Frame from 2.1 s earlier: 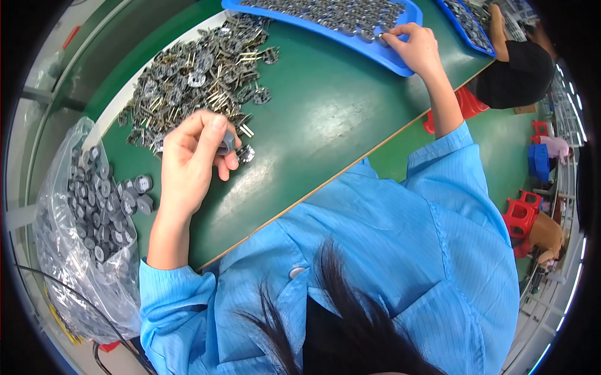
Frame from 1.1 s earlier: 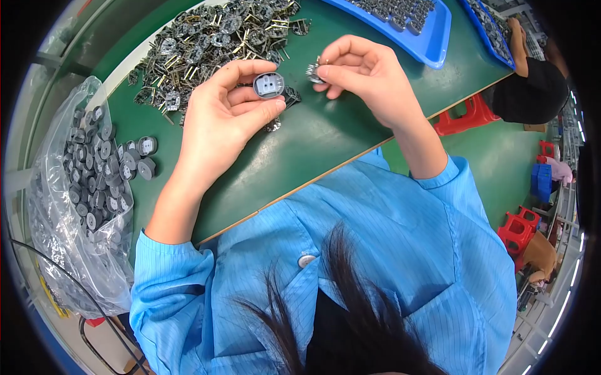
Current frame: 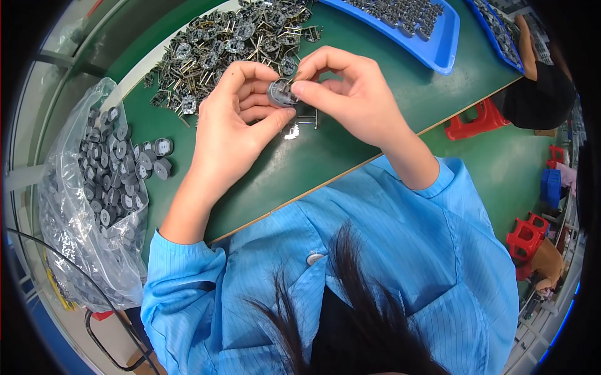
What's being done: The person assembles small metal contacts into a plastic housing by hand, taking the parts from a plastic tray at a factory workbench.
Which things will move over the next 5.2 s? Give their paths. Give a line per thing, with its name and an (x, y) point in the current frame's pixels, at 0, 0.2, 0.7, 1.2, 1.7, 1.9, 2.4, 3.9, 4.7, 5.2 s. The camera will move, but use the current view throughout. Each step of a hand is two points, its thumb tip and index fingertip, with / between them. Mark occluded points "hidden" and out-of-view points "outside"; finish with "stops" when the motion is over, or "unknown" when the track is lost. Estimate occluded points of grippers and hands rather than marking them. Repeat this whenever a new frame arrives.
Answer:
grey plastic housing: (281, 93) (283, 94) (286, 102) (291, 98) (289, 101) (291, 108) (353, 82) hidden hidden hidden
metal contact insert with pins: (291, 88) (287, 92) (288, 101) (292, 97) (290, 101) (292, 108) (354, 85) hidden hidden hidden
grey plastic housing: hidden hidden hidden hidden hidden hidden hidden (281, 90) (294, 103) (423, 43)
metal contact insert with pins: hidden hidden hidden hidden hidden hidden (289, 127) (322, 125) (292, 102) (425, 42)
grey plastic housing: hidden hidden hidden hidden hidden hidden hidden (251, 99) (264, 107) (247, 103)
left hand: (289, 109)/(275, 71) (295, 108)/(287, 74) (296, 117)/(289, 82) (300, 113)/(290, 83) (295, 117)/(288, 83) (295, 122)/(288, 96) (167, 157)/(155, 118) (257, 94)/(265, 82) (273, 104)/(277, 90) (254, 102)/(259, 86)
right hand: (298, 84)/(299, 78) (297, 89)/(302, 81) (300, 94)/(307, 88) (298, 91)/(302, 80) (299, 102)/(297, 84) (297, 106)/(293, 87) (360, 91)/(363, 73) (326, 125)/(331, 120) (298, 105)/(296, 89) (432, 47)/(437, 42)

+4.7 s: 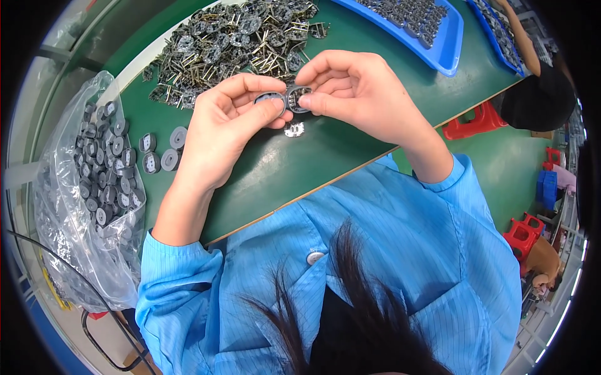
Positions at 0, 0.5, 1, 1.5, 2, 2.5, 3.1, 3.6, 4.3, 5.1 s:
blue tray filled with assembled parts: (404, 21) (404, 21) (404, 21) outside outside outside outside outside outside hidden
empty blue plastic tray: hidden hidden hidden hidden hidden hidden hidden hidden (428, 26) (403, 20)
grey plastic housing: (299, 99) (428, 44) (417, 52) (415, 48) hidden hidden hidden hidden hidden hidden
metal contact insert with pins: (298, 98) (430, 43) (418, 51) (415, 48) hidden hidden hidden hidden hidden hidden
grey plastic housing: (269, 103) (253, 98) (232, 93) (234, 89) (233, 91) (227, 88) (212, 83) (218, 75) (229, 82) (250, 75)
left hand: (279, 100)/(283, 86) (260, 97)/(265, 81) (236, 90)/(240, 75) (240, 85)/(241, 71) (243, 89)/(244, 76) (235, 88)/(236, 74) (217, 83)/(211, 73) (219, 76)/(217, 62) (233, 80)/(233, 67) (255, 78)/(254, 61)
right hand: (305, 102)/(303, 85) (437, 49)/(442, 44) (425, 53)/(432, 52) (450, 40)/(448, 42) (425, 14)/(421, 17) outside outside unknown

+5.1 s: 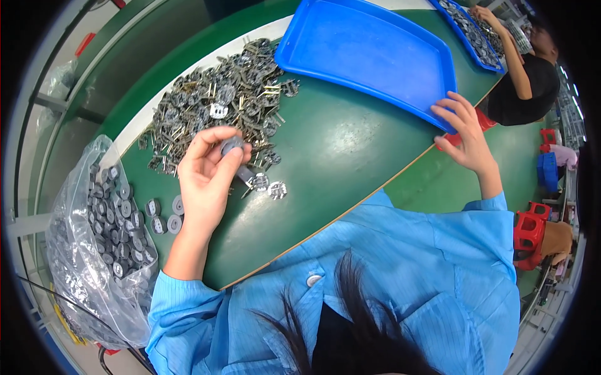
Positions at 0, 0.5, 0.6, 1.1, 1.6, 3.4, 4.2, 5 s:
empty blue plastic tray: (371, 54) (375, 67) stops
grey plastic housing: (232, 146) (123, 199) (112, 210) (113, 176) (147, 146) (270, 148) (272, 148) (271, 154)
metal contact insert with pins: (277, 190) (276, 195) (277, 199) (286, 177) (295, 155) (273, 150) (270, 151) (271, 155)
left hand: (237, 149)/(234, 132) (128, 198)/(120, 189) (114, 207)/(107, 196) (107, 180)/(111, 167) (150, 150)/(143, 129) (287, 160)/(269, 131) (283, 159)/(270, 130) (281, 159)/(271, 138)
right hand: (445, 132)/(438, 110) (287, 195)/(267, 178) (289, 197)/(269, 180) (291, 177)/(275, 168) (296, 148)/(289, 134) (278, 143)/(280, 131) (281, 145)/(282, 135) (278, 157)/(276, 140)

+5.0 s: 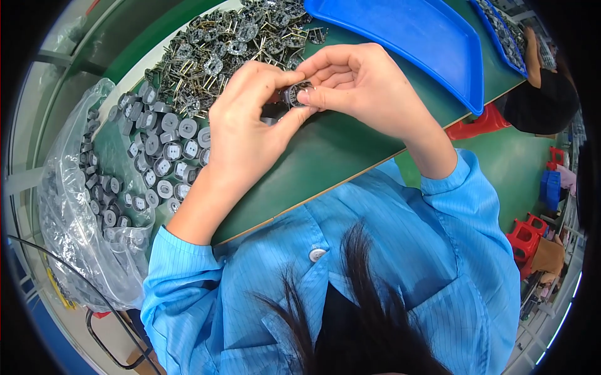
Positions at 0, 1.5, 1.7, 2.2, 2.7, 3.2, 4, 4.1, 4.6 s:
grey plastic housing: hidden (286, 63) (290, 72) (296, 76) (303, 83) (299, 85) (297, 85) (299, 87) (306, 92)
metal contact insert with pins: hidden hidden hidden (358, 63) (367, 81) (369, 94) (299, 83) (301, 86) (308, 92)
grey plastic housing: hidden (258, 76) (261, 84) (266, 87) (272, 91) (270, 93) (269, 90) (270, 90) (275, 92)
left hand: (308, 103)/(301, 77) (274, 73)/(274, 55) (277, 81)/(279, 60) (283, 84)/(284, 63) (289, 88)/(292, 68) (282, 90)/(286, 70) (281, 88)/(289, 74) unknown
right hand: (306, 99)/(303, 83) (328, 43)/(318, 33) (349, 67)/(342, 60) (366, 53)/(357, 45) (372, 80)/(374, 66) (378, 110)/(379, 102) (304, 79)/(308, 68) (305, 83)/(308, 73) (312, 96)/(308, 79)

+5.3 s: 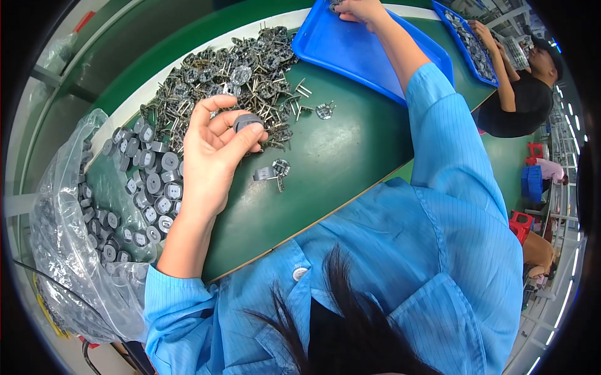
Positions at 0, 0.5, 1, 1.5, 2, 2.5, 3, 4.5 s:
grey plastic housing: (248, 124) (261, 124) (284, 141) (287, 148) (309, 157) (337, 12) hidden hidden
metal contact insert with pins: (325, 111) (325, 111) (289, 142) (289, 147) (309, 159) (338, 12) hidden hidden
grey plastic housing: hidden hidden hidden hidden hidden (245, 137) (270, 116) (279, 123)
grey plastic housing: hidden hidden hidden hidden hidden (219, 154) (245, 126) (253, 131)
left hand: (256, 125)/(243, 97) (267, 132)/(258, 104) (291, 155)/(282, 126) (299, 159)/(290, 132) (247, 206)/(256, 182) (236, 155)/(233, 125) (251, 121)/(257, 104) (261, 129)/(265, 114)
right hand: (335, 7)/(337, 9) (328, 104)/(344, 96) (295, 136)/(291, 127) (295, 146)/(295, 125) (315, 159)/(311, 141) (338, 17)/(339, 18) (331, 4)/(338, 5) (314, 109)/(301, 99)

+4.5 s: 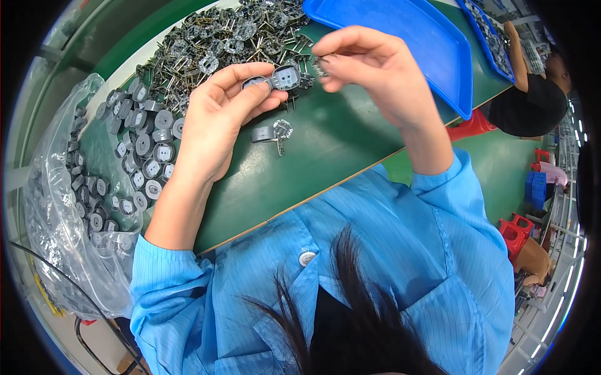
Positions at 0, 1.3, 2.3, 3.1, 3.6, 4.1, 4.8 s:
grey plastic housing: (285, 78) outside hidden hidden hidden hidden hidden
metal contact insert with pins: (320, 67) outside hidden hidden hidden hidden hidden
grey plastic housing: (256, 85) (256, 84) (260, 77) (287, 101) (285, 102) (290, 105) (297, 129)
metal contact insert with pins: hidden hidden (315, 58) (322, 95) (286, 101) (291, 104) (299, 128)
left hand: (265, 83)/(271, 69) (267, 90)/(265, 65) (261, 77)/(261, 55) (296, 120)/(286, 87) (299, 118)/(283, 90) (297, 115)/(289, 90) (306, 141)/(304, 111)
right hand: (326, 62)/(312, 52) outside (317, 65)/(310, 52) (323, 90)/(320, 83) (294, 97)/(293, 88) (301, 98)/(308, 90) (307, 128)/(311, 113)

